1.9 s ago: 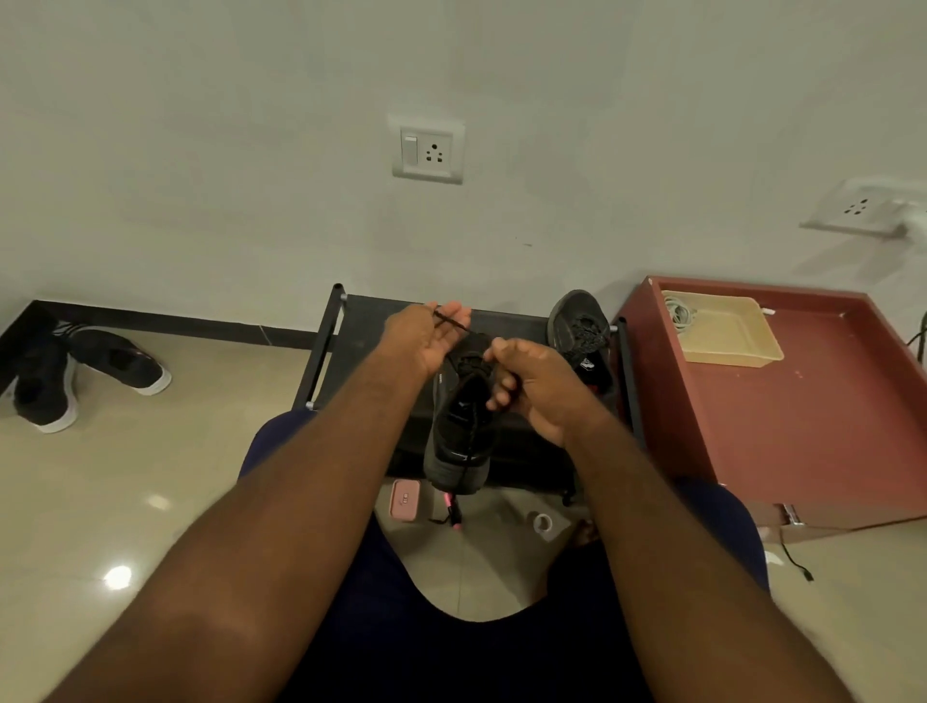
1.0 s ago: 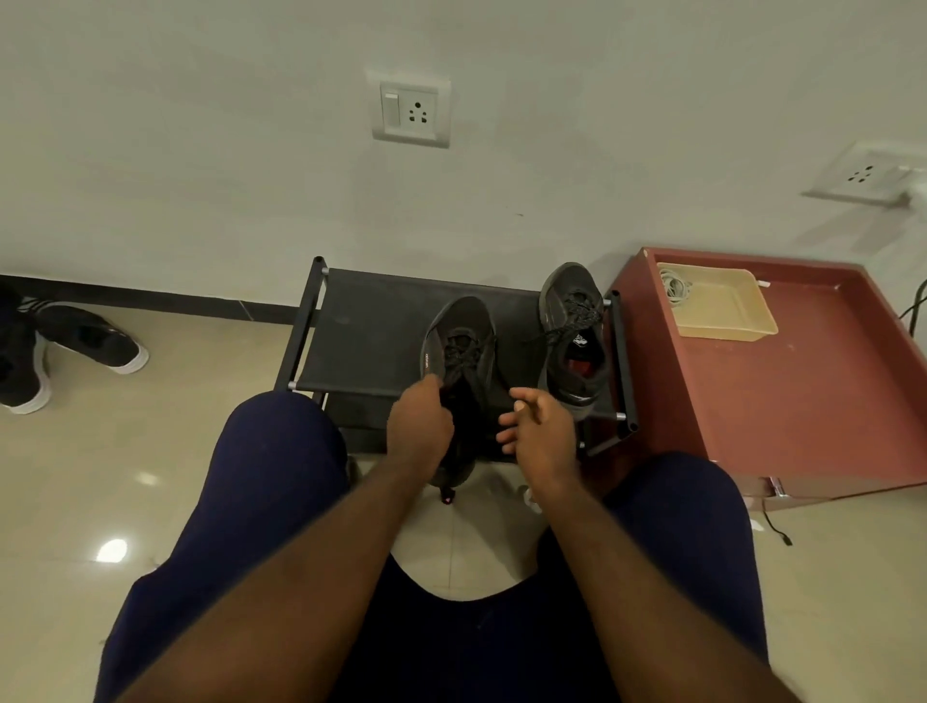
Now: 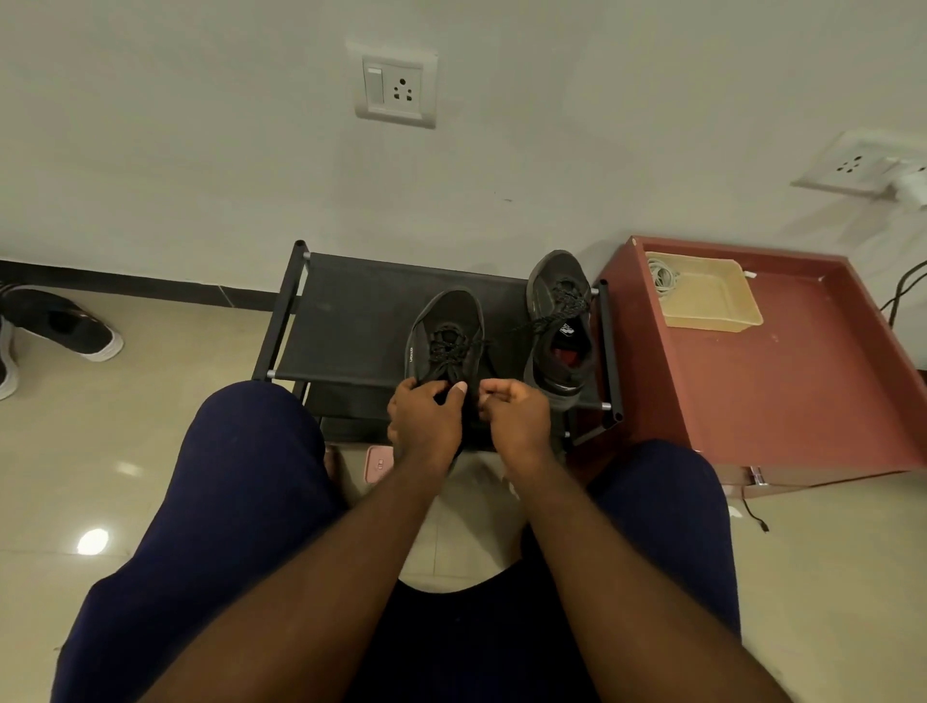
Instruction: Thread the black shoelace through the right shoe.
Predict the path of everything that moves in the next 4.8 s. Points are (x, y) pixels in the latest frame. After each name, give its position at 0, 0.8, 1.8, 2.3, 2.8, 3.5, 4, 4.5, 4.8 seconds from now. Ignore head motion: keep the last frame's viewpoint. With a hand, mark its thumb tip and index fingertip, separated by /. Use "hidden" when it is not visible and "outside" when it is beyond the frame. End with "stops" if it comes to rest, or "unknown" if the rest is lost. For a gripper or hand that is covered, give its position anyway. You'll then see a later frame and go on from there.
black sneaker: (448, 377) (437, 369) (432, 366) (431, 369) (431, 373) stops
black shoelace: (452, 359) (447, 354) (443, 346) (441, 349) (440, 352) (437, 353) (439, 358) (430, 343) (434, 355)
left hand: (456, 381)/(445, 381) (454, 389)/(447, 389) (455, 402)/(440, 363) (443, 387)/(446, 386) (433, 386)/(440, 386) (415, 370)/(416, 377) (414, 398)/(406, 394) (405, 301)/(420, 311) (404, 371)/(397, 384)
right hand: (492, 403)/(484, 391) (460, 375)/(474, 361) (440, 393)/(431, 354) (457, 391)/(462, 354) (450, 393)/(470, 345) (447, 394)/(464, 363) (446, 407)/(460, 371) (448, 388)/(489, 344) (447, 390)/(483, 346)

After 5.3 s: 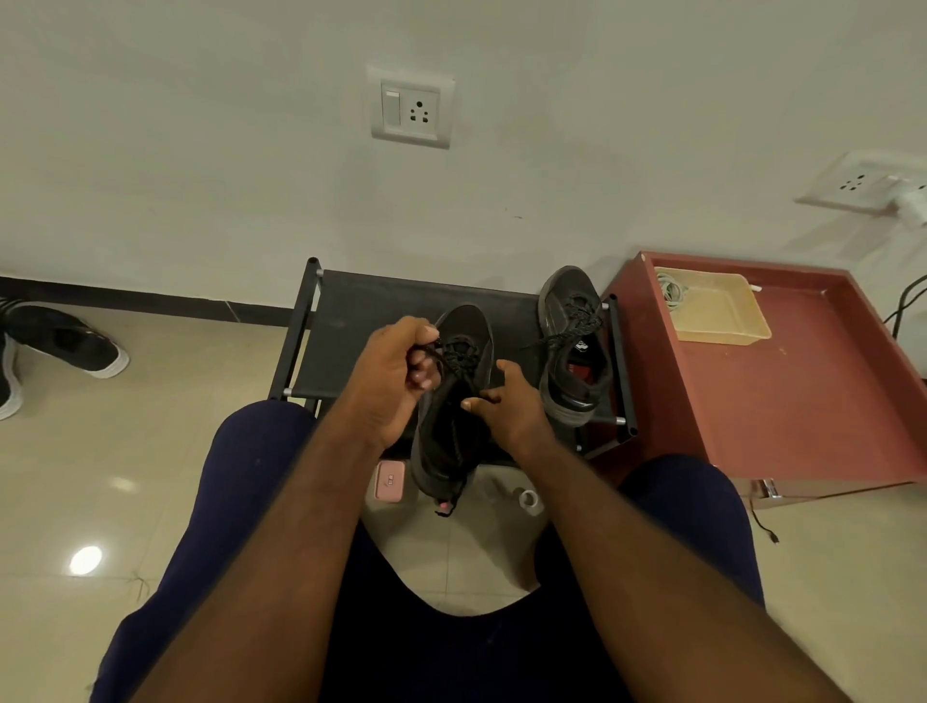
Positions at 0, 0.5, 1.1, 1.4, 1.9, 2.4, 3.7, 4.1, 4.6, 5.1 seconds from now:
black sneaker: (455, 397) (456, 396) (456, 395) (457, 395) (458, 401) (456, 397) (473, 380) stops
black shoelace: (455, 364) (464, 365) (464, 365) (464, 365) (464, 365) (459, 365) (483, 395) (471, 391) (477, 401) (476, 384)
left hand: (438, 335)/(413, 352) (435, 411)/(429, 400) (460, 409)/(456, 384) (457, 406)/(458, 375) (468, 394)/(443, 421) (436, 341)/(444, 369) (477, 406)/(491, 393) (400, 388)/(403, 383) (439, 389)/(454, 384) (464, 389)/(473, 393)
right hand: (465, 405)/(494, 366) (483, 406)/(485, 413) (471, 421)/(471, 391) (475, 412)/(469, 390) (490, 391)/(482, 396) (488, 377)/(481, 381) (491, 419)/(494, 380) (535, 411)/(524, 393) (517, 422)/(501, 406) (500, 377)/(489, 372)

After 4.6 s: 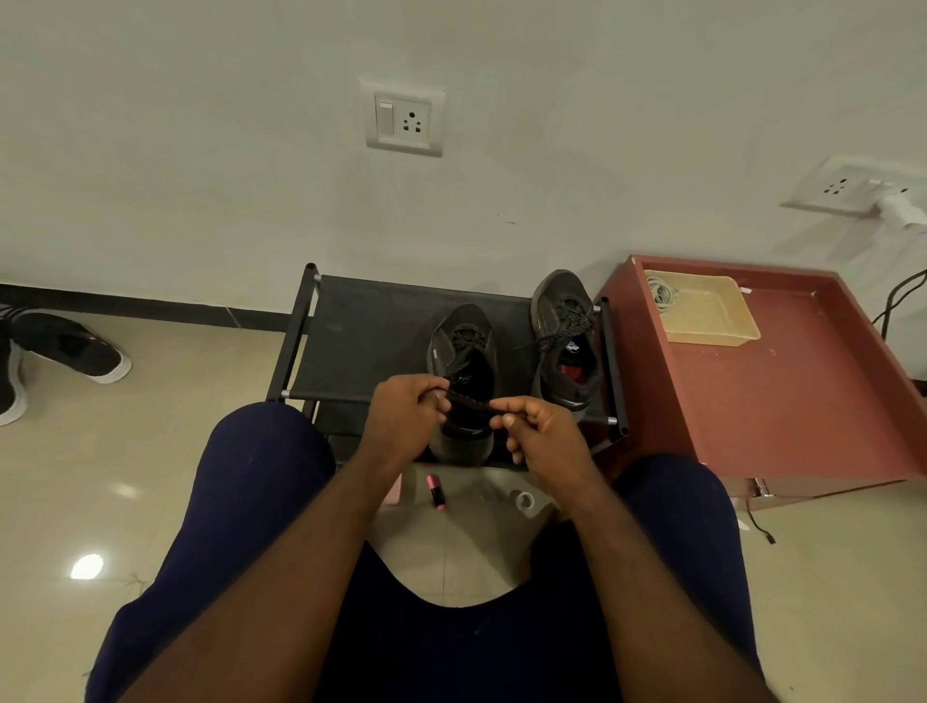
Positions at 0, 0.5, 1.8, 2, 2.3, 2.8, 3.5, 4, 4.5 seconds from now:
black sneaker: (463, 381) (463, 381) (455, 418) (453, 416) (452, 415) (453, 415) (455, 415) (463, 401) (461, 403)
black shoelace: (468, 400) (467, 383) (455, 386) (453, 383) (452, 382) (452, 378) (457, 373) (436, 398) (436, 407)
left hand: (431, 389)/(446, 384) (455, 388)/(464, 392) (437, 395)/(436, 394) (433, 392)/(432, 402) (427, 400)/(427, 394) (443, 382)/(437, 403) (447, 381)/(446, 383) (349, 334)/(372, 339) (338, 328)/(353, 321)
right hand: (507, 420)/(491, 405) (490, 377)/(480, 372) (486, 397)/(485, 389) (481, 393)/(481, 389) (476, 391)/(480, 387) (476, 389)/(480, 387) (474, 389)/(478, 388) (502, 376)/(495, 370) (485, 387)/(484, 366)

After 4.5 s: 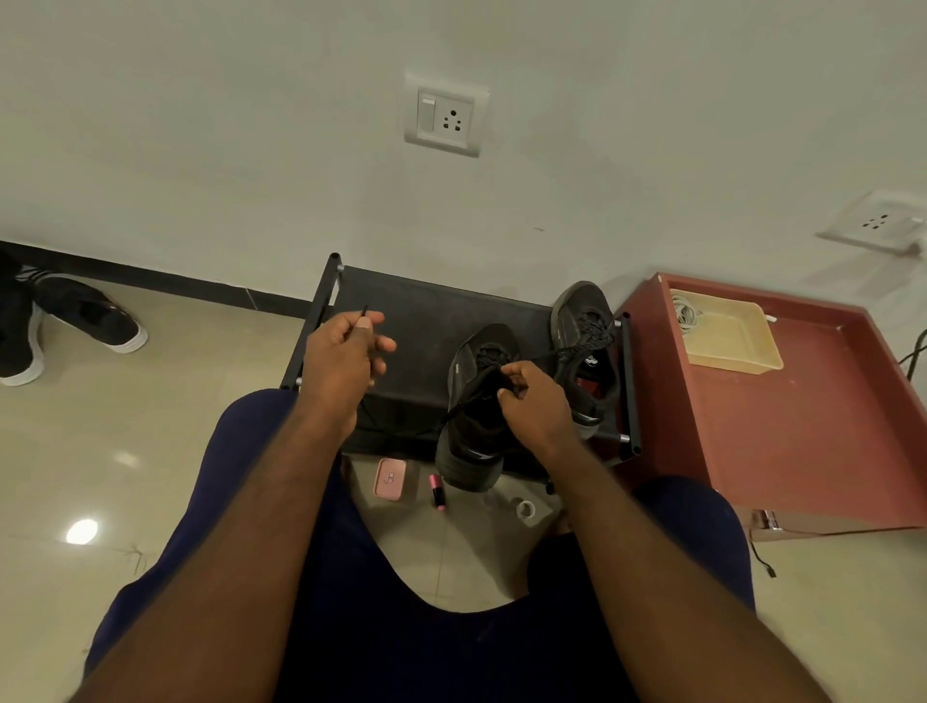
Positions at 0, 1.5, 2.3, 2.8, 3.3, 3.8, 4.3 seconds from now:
black sneaker: (477, 406) (492, 403) (492, 401) (491, 396) stops
black shoelace: (453, 409) (497, 380) (499, 380) (506, 377) (522, 376) (515, 381) (528, 396)
left hand: (364, 321)/(379, 314) (487, 399)/(484, 402) (490, 392)/(488, 402) (510, 397)/(493, 396) (511, 402)/(494, 382) (508, 409)/(492, 389) (509, 411)/(490, 391)
right hand: (502, 393)/(503, 371) (512, 424)/(500, 405) (510, 399)/(501, 401) (531, 384)/(524, 386) (592, 370)/(588, 360) (528, 391)/(534, 403) (614, 336)/(603, 352)

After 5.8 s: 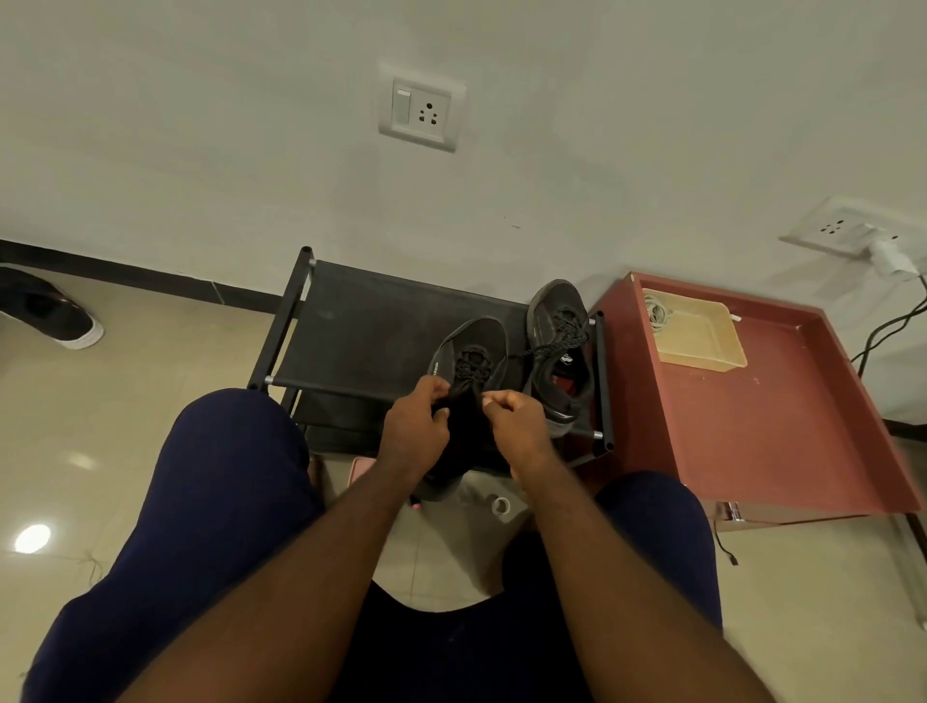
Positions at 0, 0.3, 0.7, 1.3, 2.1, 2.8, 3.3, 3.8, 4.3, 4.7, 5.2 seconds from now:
black shoelace: (477, 377) (479, 377) (483, 378) (478, 374) (478, 376) (468, 367) (468, 367) (441, 384) (491, 379) (517, 378) (479, 370)
left hand: (440, 413)/(445, 392) (441, 407)/(446, 388) (443, 409)/(448, 390) (442, 406)/(447, 388) (440, 400)/(444, 385) (450, 397)/(438, 415) (468, 339)/(478, 336) (386, 364)/(386, 357) (461, 393)/(463, 400) (505, 395)/(513, 388) (450, 371)/(445, 375)
right hand: (486, 403)/(476, 401) (487, 403)/(485, 415) (513, 396)/(510, 405) (496, 394)/(496, 399) (496, 390)/(496, 391) (490, 403)/(493, 398) (503, 354)/(490, 378) (500, 407)/(483, 416) (559, 348)/(552, 345) (551, 307)/(534, 323) (488, 381)/(487, 384)

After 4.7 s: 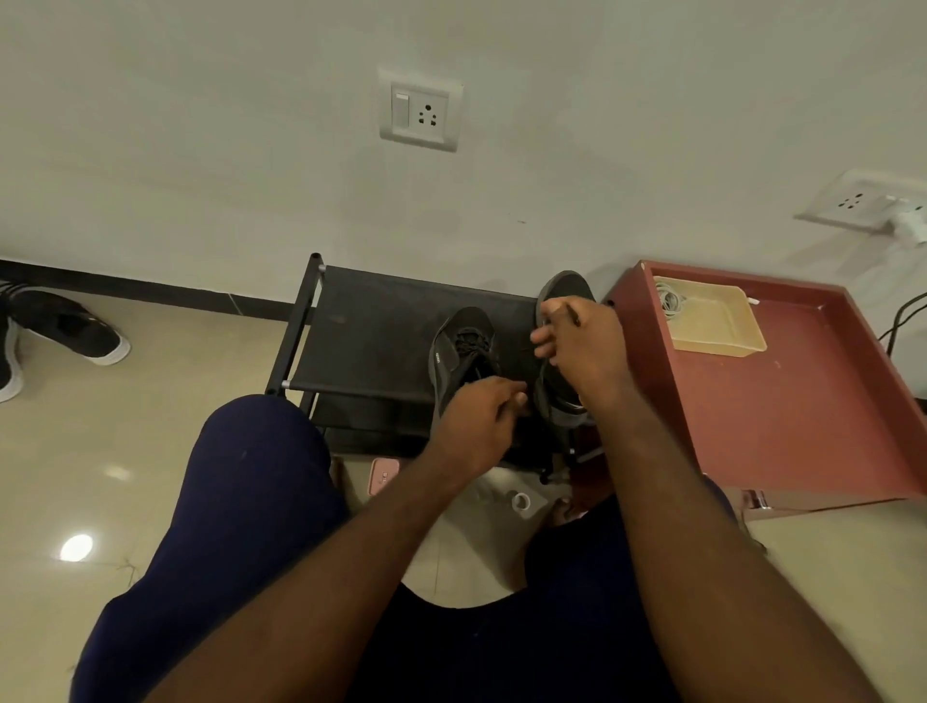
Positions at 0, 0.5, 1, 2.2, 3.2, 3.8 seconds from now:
black sneaker: (463, 375) (471, 387) (461, 407) (458, 407) stops
black shoelace: (527, 373) (489, 367) (471, 375) (470, 375) (474, 378) (433, 373)
left hand: (516, 391)/(524, 384) (461, 369)/(457, 373) (448, 391)/(456, 383) (456, 381)/(458, 399) (467, 388)/(458, 401) (368, 357)/(376, 364)
right hand: (558, 301)/(541, 317) (499, 377)/(498, 380) (470, 393)/(472, 407) (475, 406)/(484, 426) (483, 400)/(478, 415) (489, 393)/(470, 404)

